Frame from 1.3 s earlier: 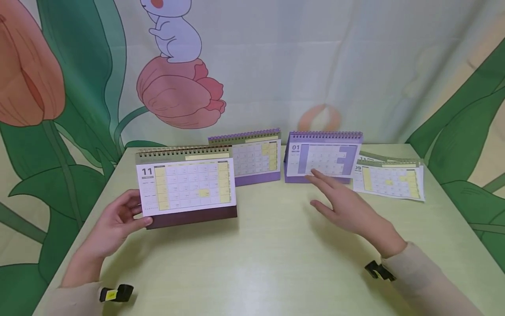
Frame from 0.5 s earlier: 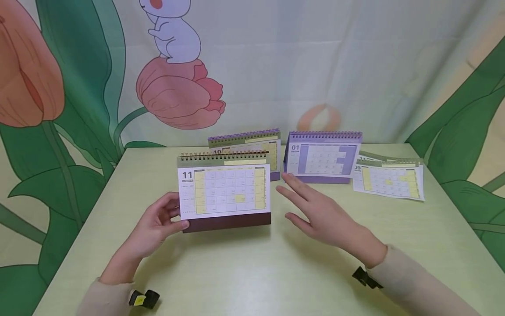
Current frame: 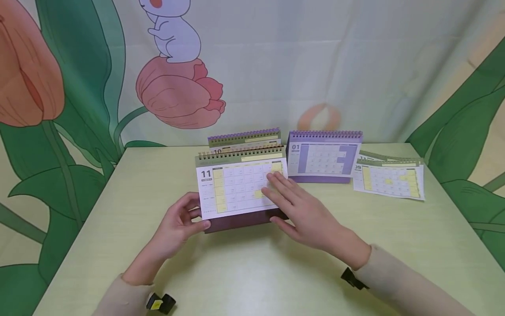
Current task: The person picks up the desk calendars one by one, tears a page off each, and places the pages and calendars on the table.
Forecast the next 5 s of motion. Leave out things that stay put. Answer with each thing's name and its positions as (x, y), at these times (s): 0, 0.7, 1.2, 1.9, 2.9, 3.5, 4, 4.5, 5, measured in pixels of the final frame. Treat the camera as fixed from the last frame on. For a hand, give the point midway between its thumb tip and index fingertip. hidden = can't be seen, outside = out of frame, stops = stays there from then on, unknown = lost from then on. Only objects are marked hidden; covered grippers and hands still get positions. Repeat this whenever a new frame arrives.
desk calendar with brown base: (242, 188) (261, 188) (264, 189) (266, 190) (270, 191) stops
green and yellow November calendar page: (242, 183) (261, 184) (264, 184) (266, 184) (270, 186) stops
left hand: (210, 204) (226, 206) (229, 207) (231, 206) (235, 206) stops

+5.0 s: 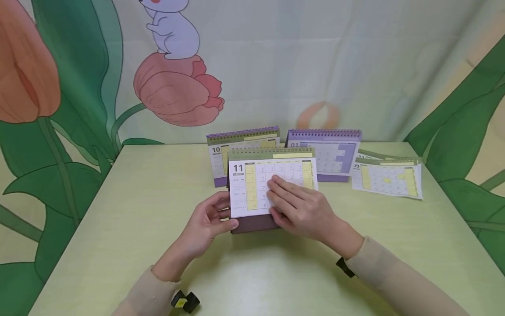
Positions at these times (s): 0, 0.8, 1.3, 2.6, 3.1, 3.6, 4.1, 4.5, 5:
green and yellow November calendar page: (272, 182) (271, 178) (270, 176) (272, 180) (270, 179) (272, 177) (273, 178) (272, 175) (270, 171)
left hand: (237, 203) (235, 201) (234, 200) (232, 201) (232, 201) (233, 198) (233, 200) (230, 196) (226, 195)
right hand: (262, 196) (258, 193) (259, 186) (258, 185) (257, 184) (258, 180) (260, 185) (261, 184) (266, 180)

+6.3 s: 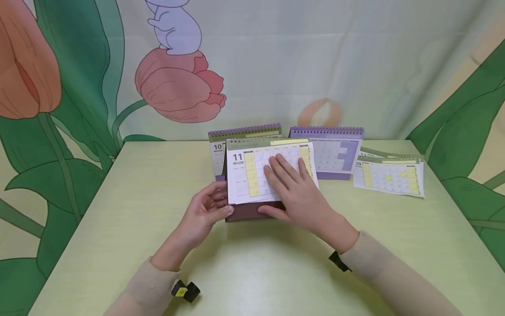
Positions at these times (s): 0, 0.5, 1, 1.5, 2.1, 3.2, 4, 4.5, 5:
desk calendar with brown base: (271, 180) (276, 180) (276, 180) (276, 179) (278, 176) stops
green and yellow November calendar page: (271, 170) (277, 169) (277, 170) (277, 168) (278, 165) (278, 161) stops
right hand: (256, 185) (254, 185) (255, 184) (258, 177) (261, 179) (260, 182) (262, 181) (264, 180) (266, 180)

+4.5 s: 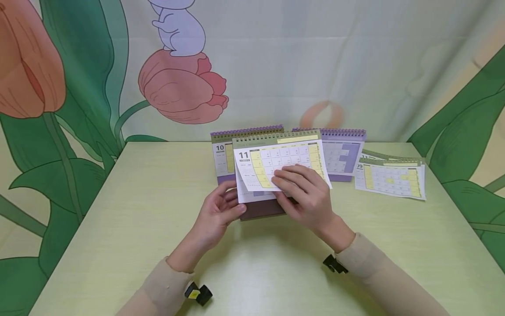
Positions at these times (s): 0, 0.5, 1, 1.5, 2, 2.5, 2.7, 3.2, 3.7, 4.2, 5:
desk calendar with brown base: (281, 176) (281, 175) (282, 176) (283, 176) (283, 178) (283, 178) (283, 178) (280, 179) (276, 180) (272, 187) (268, 186)
green and yellow November calendar page: (281, 162) (281, 161) (285, 161) (292, 156) (290, 158) (291, 160) (292, 159) (304, 145) (336, 136) (369, 129) (409, 131)
left hand: (241, 191) (242, 191) (244, 191) (245, 191) (248, 193) (247, 192) (246, 191) (246, 191) (239, 191) (231, 194) unknown
right hand: (266, 181) (268, 181) (275, 178) (282, 174) (299, 163) (302, 159) (302, 157) (315, 148) (339, 138) (370, 136) (396, 146)

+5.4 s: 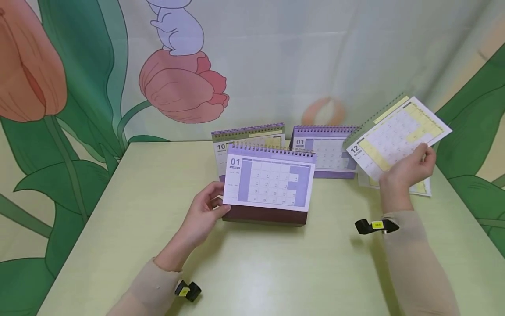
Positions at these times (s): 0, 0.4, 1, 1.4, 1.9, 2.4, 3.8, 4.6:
green and yellow November calendar page: (398, 138) (395, 143) (416, 148) (428, 148) (408, 146) (394, 150) (397, 175) (398, 178)
right hand: (396, 146) (395, 150) (416, 151) (422, 145) (401, 146) (382, 150) (359, 182) (354, 184)

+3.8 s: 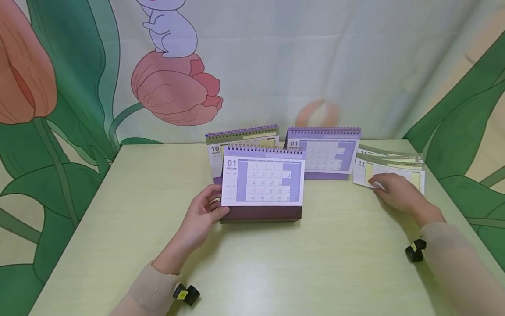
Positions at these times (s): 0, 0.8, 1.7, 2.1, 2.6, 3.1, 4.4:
desk calendar with brown base: (262, 183) (253, 185) (205, 183) (183, 185) (165, 180) (162, 179) hidden
left hand: (227, 195) (217, 197) (175, 199) (157, 200) (145, 200) (143, 198) unknown
right hand: (352, 182) (348, 184) (337, 187) (334, 186) (330, 185) (328, 186) unknown

